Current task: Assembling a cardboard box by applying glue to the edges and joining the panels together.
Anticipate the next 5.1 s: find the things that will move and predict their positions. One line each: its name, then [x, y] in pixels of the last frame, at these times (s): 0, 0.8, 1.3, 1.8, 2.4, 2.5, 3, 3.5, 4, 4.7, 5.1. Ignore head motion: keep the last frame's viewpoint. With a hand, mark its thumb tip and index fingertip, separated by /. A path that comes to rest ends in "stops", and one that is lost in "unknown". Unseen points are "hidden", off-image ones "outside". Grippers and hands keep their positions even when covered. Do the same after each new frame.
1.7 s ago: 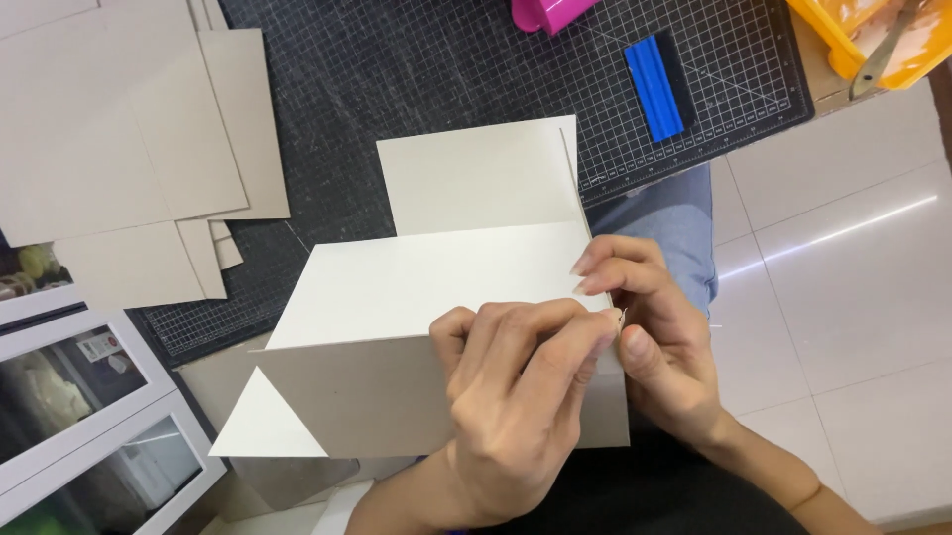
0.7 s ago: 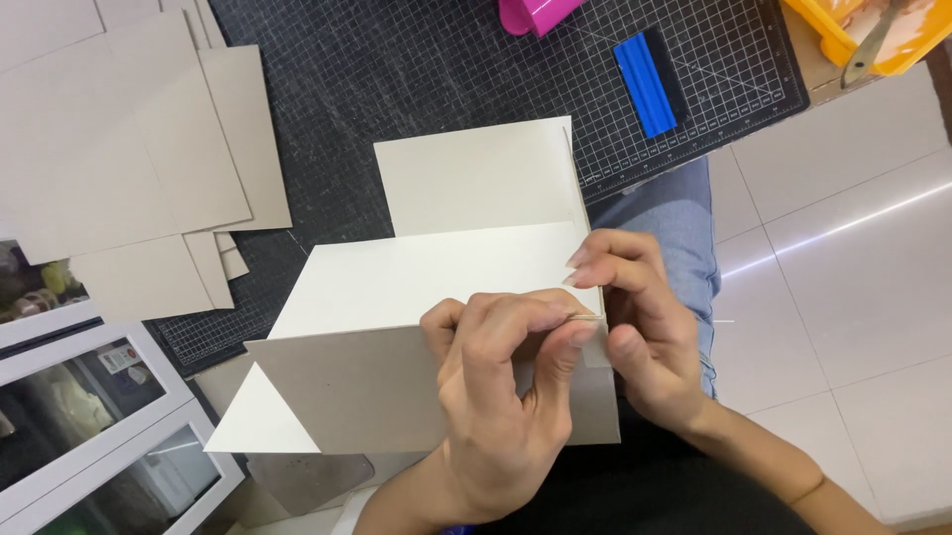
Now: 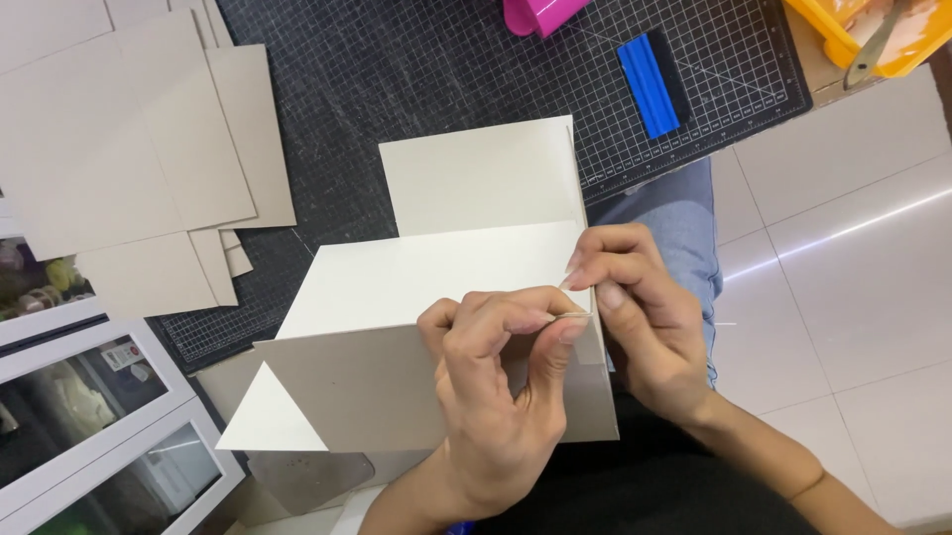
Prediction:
grey cardboard box: [431, 300] [399, 269] [405, 278] [389, 276] [386, 276] [398, 271] [414, 266] stops
piece of masking tape: hidden hidden hidden outside outside [642, 138] [617, 253] [623, 249] [623, 249] [622, 250] [619, 241]
left hand: [564, 323]/[537, 322] [601, 340]/[541, 233] [618, 362]/[551, 248] [592, 349]/[545, 240] [589, 359]/[538, 247] [611, 337]/[545, 254] [627, 307]/[586, 242] [620, 316]/[584, 239] [618, 312]/[583, 237] stops
right hand: [612, 289]/[573, 286] [565, 34]/[518, 49] outside outside outside [677, 120]/[666, 136] [623, 238]/[646, 236] [621, 233]/[640, 232] [617, 234]/[642, 236] [617, 236]/[642, 230] [602, 250]/[633, 231]

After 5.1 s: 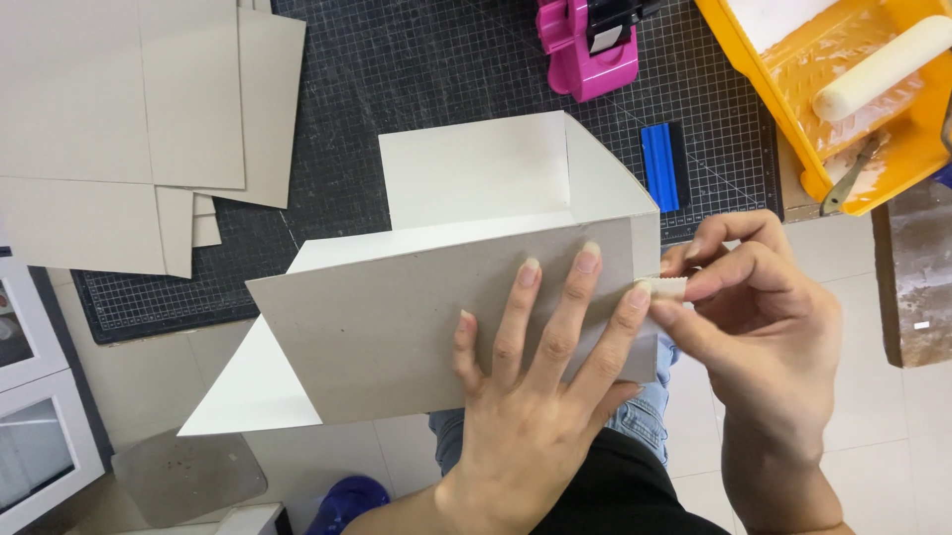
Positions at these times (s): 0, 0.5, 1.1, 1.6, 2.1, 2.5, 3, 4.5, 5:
grey cardboard box: [454, 282] [456, 284] [440, 315] [529, 287] [531, 267] [533, 262] [537, 263] [455, 240] [453, 257]
piece of masking tape: [662, 305] [661, 303] [660, 318] [678, 300] [663, 310] [656, 309] [660, 311] [654, 217] [653, 239]
piece of masking tape: hidden hidden hidden hidden hidden hidden hidden [685, 286] [670, 302]
left hand: [642, 366]/[640, 293] [655, 388]/[618, 292] [610, 312]/[650, 159] [702, 302]/[739, 104] [677, 308]/[745, 121] [670, 312]/[730, 124] [667, 311]/[740, 123] [658, 315]/[633, 280] [648, 303]/[650, 298]
right hand: [647, 309]/[685, 300] [633, 333]/[626, 191] [645, 257]/[614, 215] [683, 296]/[664, 314] [677, 289]/[664, 330] [669, 287]/[653, 303] [661, 258]/[651, 301] [692, 275]/[708, 263] [669, 288]/[690, 297]

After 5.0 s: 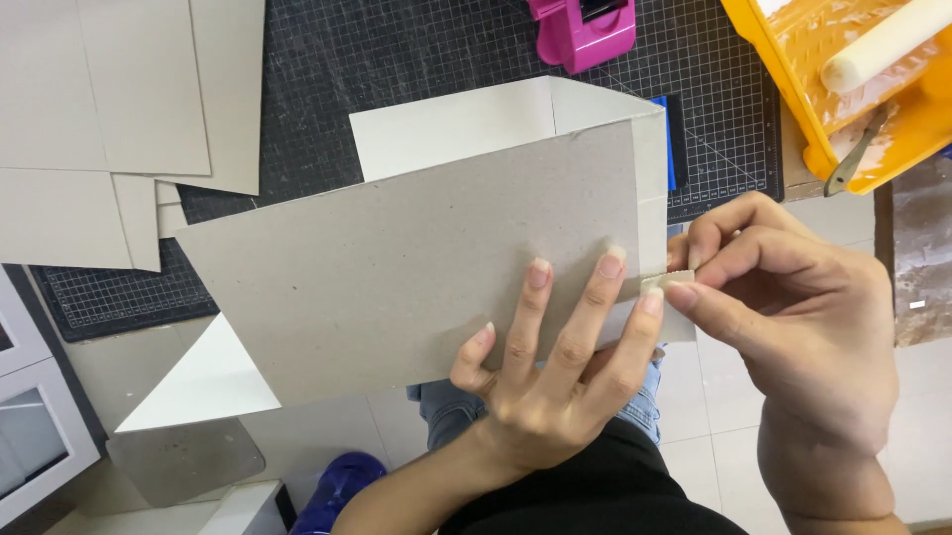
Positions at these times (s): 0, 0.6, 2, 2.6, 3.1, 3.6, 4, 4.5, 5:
grey cardboard box: [431, 260] [428, 259] [432, 248] [445, 206] [460, 88] [467, 87] [491, 79] [492, 81] [443, 81]
blue squeegee: [674, 143] [674, 143] [674, 143] [674, 143] [674, 143] [674, 143] [674, 143] [674, 143] [671, 121]
piece of masking tape: [669, 306] [670, 304] [671, 293] [678, 252] [665, 150] [661, 157] [662, 162] [664, 163] hidden
left hand: [645, 308]/[647, 304] [652, 333]/[641, 296] [611, 305]/[620, 307] [632, 263]/[654, 241] [634, 153]/[665, 118] [640, 151]/[666, 136] [630, 148]/[660, 136] [635, 142]/[660, 136] [687, 200]/[653, 128]
right hand: [668, 289]/[690, 300] [665, 290]/[690, 297] [657, 331]/[647, 87] [680, 141]/outside [685, 112]/[681, 179] [681, 123]/[672, 182] [672, 121]/[655, 151] [696, 122]/[662, 153] [665, 135]/[687, 116]

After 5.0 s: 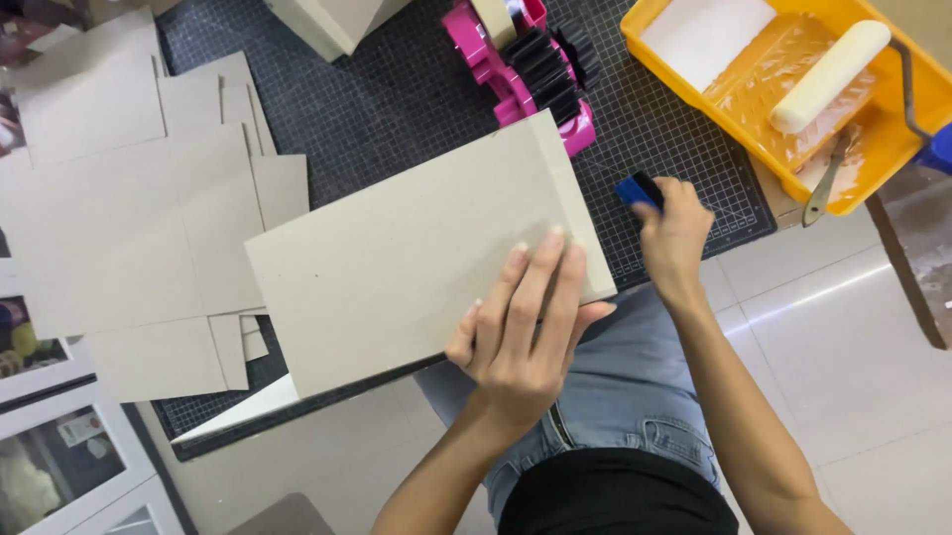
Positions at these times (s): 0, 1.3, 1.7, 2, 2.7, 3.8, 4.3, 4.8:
grey cardboard box: [424, 256] [409, 275] [427, 248] [447, 241] [424, 259] [430, 260] [351, 298] [400, 243]
blue squeegee: [640, 192] [517, 70] [626, 268] [600, 196] [539, 108] [686, 191] stops
left hand: [608, 303]/[577, 251] [592, 295]/[580, 279] [616, 294]/[583, 264] [630, 277]/[592, 263] [624, 291]/[589, 268] [384, 262]/[337, 186] [237, 393]/[264, 368] [382, 384]/[382, 333]
right hand: [639, 203]/[653, 185] [502, 65]/[502, 26] [636, 268]/[626, 250] [607, 179]/[603, 173] [528, 75]/[494, 52] [628, 269]/[641, 260] [489, 498]/[476, 389] [569, 393]/[573, 369]

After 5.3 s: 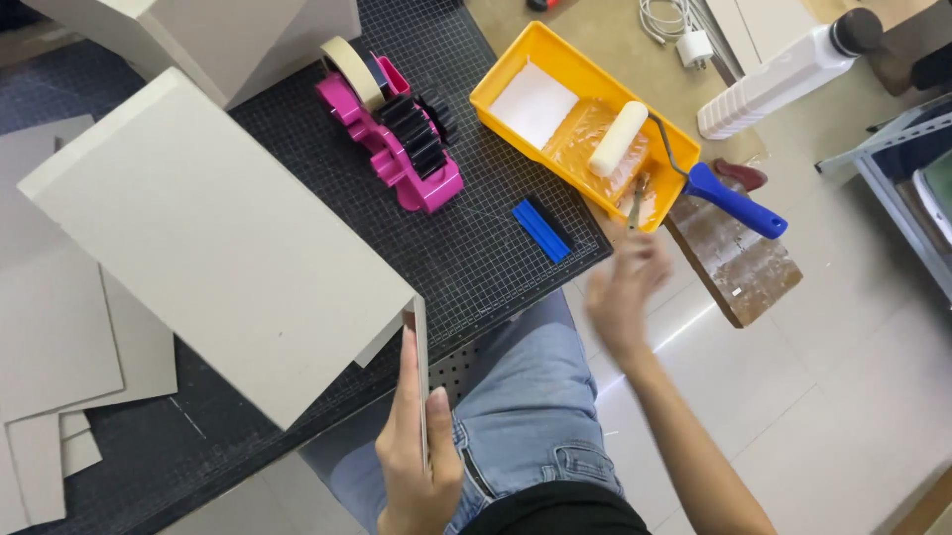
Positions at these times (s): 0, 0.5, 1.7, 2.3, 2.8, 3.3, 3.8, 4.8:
grey cardboard box: [231, 253] [228, 255] [228, 251] [252, 325] [267, 325] [285, 322] [298, 343] [304, 359]
glue brush: [637, 202] [678, 162] [688, 174] [637, 177] [518, 317] [530, 368] [567, 391] [552, 479]
left hand: [436, 397]/[406, 343] [432, 400]/[402, 348] [436, 400]/[401, 346] [421, 431]/[372, 394] [420, 432]/[369, 400] [425, 434]/[370, 393] [426, 433]/[372, 393] [416, 440]/[369, 397]
right hand: [595, 264]/[606, 235] [679, 167]/[678, 161] [682, 165]/[685, 173] [638, 178]/[640, 183] [506, 325]/[506, 310] [519, 374]/[513, 370] [552, 407]/[551, 404] [538, 494]/[536, 486]

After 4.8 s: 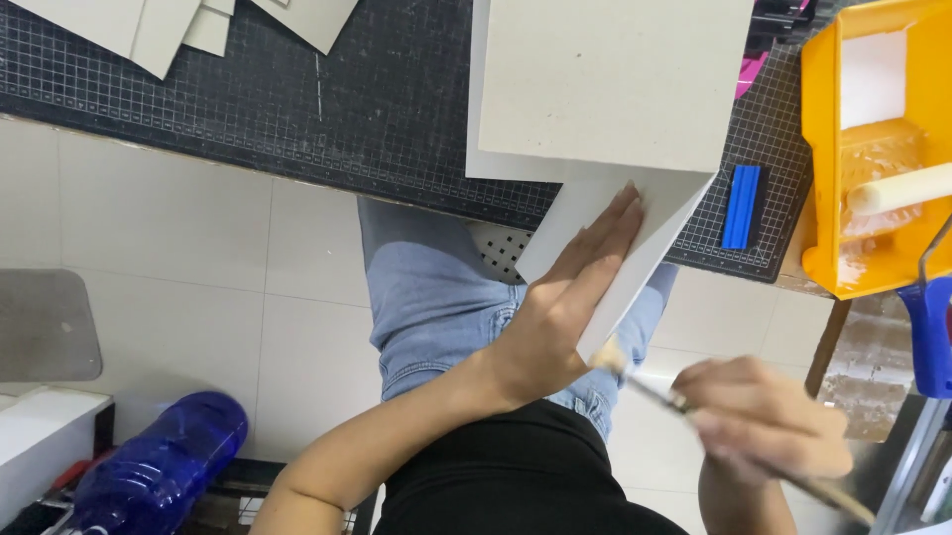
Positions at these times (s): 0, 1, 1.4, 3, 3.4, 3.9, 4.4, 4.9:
grey cardboard box: [607, 119] [606, 63] [638, 68] [713, 110] [717, 112] [692, 112] [678, 111] [699, 109]
glue brush: [729, 431] [846, 262] [827, 272] [768, 232] [776, 229] [755, 231] [748, 230] [773, 227]
left hand: [632, 292]/[635, 215] [615, 292]/[633, 212] [668, 318]/[697, 201] [804, 192]/[889, 131] [779, 199]/[877, 135] [785, 188]/[870, 134] [775, 185]/[858, 139] [788, 182]/[854, 140]
right hand: [703, 431]/[700, 423] [847, 255]/[831, 243] [838, 299]/[825, 260] [698, 239]/[778, 202] [705, 239]/[788, 204] [685, 237]/[769, 209] [686, 235]/[753, 207] [703, 233]/[779, 205]

